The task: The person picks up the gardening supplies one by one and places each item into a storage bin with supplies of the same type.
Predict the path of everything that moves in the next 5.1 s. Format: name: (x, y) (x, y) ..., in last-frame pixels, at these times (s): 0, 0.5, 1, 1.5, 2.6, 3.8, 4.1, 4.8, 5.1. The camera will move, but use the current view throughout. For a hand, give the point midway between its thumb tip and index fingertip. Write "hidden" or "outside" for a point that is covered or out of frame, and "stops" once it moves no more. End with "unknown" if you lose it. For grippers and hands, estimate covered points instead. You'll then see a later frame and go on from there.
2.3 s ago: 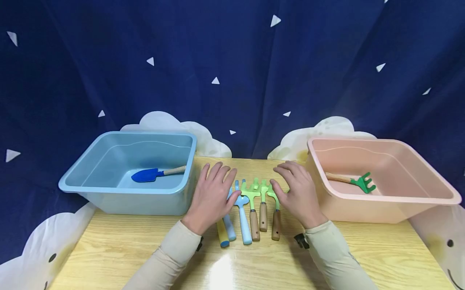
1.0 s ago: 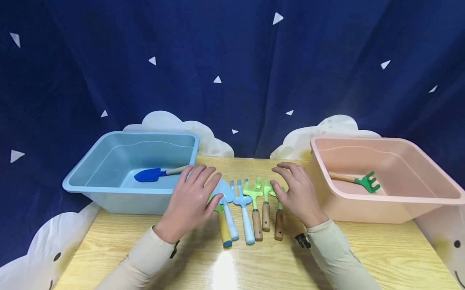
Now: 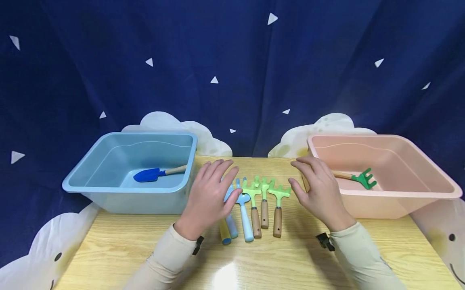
left hand: (240, 178) (257, 175) (273, 179) (284, 185) (277, 189) (278, 196) (276, 197) (279, 206) (283, 207)
right hand: (294, 171) (328, 167) (359, 171) (378, 178) (383, 192) stops

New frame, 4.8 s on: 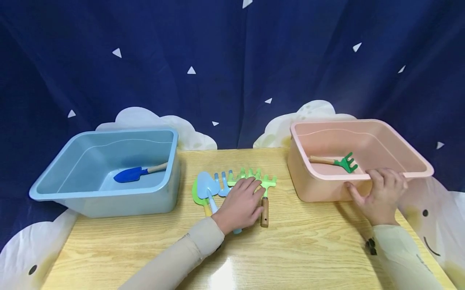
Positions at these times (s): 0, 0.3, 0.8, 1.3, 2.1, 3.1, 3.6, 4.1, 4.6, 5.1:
light green toy rake with wooden handle: (265, 199) (265, 199) (265, 197) (267, 197) (276, 202) (279, 205) (279, 205) (280, 209) (281, 214) (283, 215)
left hand: (265, 197) (270, 198) (270, 210) (271, 210) (273, 212) (270, 213) (271, 212) (272, 211) (273, 215) (275, 219)

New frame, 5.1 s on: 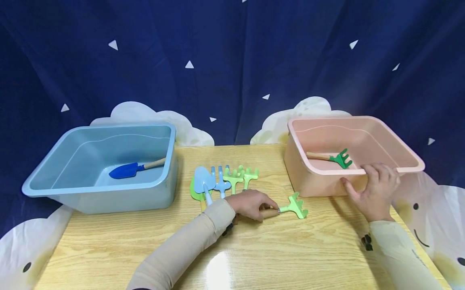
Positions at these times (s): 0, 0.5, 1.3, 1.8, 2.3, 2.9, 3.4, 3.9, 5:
light green toy rake with wooden handle: (280, 210) (281, 212) (280, 209) (274, 195) (258, 180) (254, 159) (263, 147) (279, 136) (302, 132)
left hand: (272, 214) (274, 217) (271, 213) (265, 199) (249, 184) (246, 166) (253, 154) (269, 142) (291, 136)

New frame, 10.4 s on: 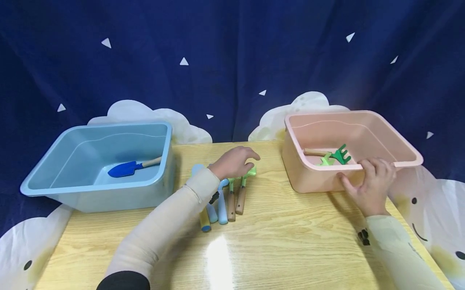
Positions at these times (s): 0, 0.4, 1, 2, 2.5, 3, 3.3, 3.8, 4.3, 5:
light green toy rake with wooden handle: (243, 188) (243, 188) (243, 188) (243, 188) (243, 188) (249, 185) (249, 186) (255, 189) stops
left hand: (259, 162) (246, 179) (240, 193) (246, 201) (246, 195) (251, 193) (247, 191) (252, 193) stops

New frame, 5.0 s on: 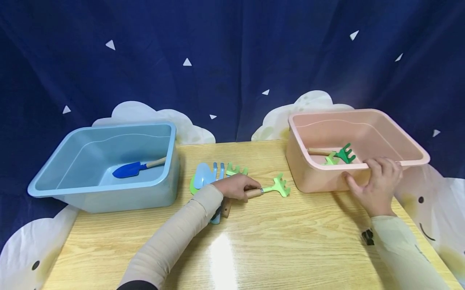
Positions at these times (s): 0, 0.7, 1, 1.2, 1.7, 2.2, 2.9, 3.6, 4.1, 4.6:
light green toy rake with wooden handle: (262, 191) (266, 191) (266, 192) (266, 192) (269, 192) (271, 193) (271, 194) (274, 195) (274, 195) (273, 184)
left hand: (258, 194) (260, 193) (261, 193) (262, 194) (265, 195) (266, 196) (265, 199) (266, 199) (265, 197) (264, 187)

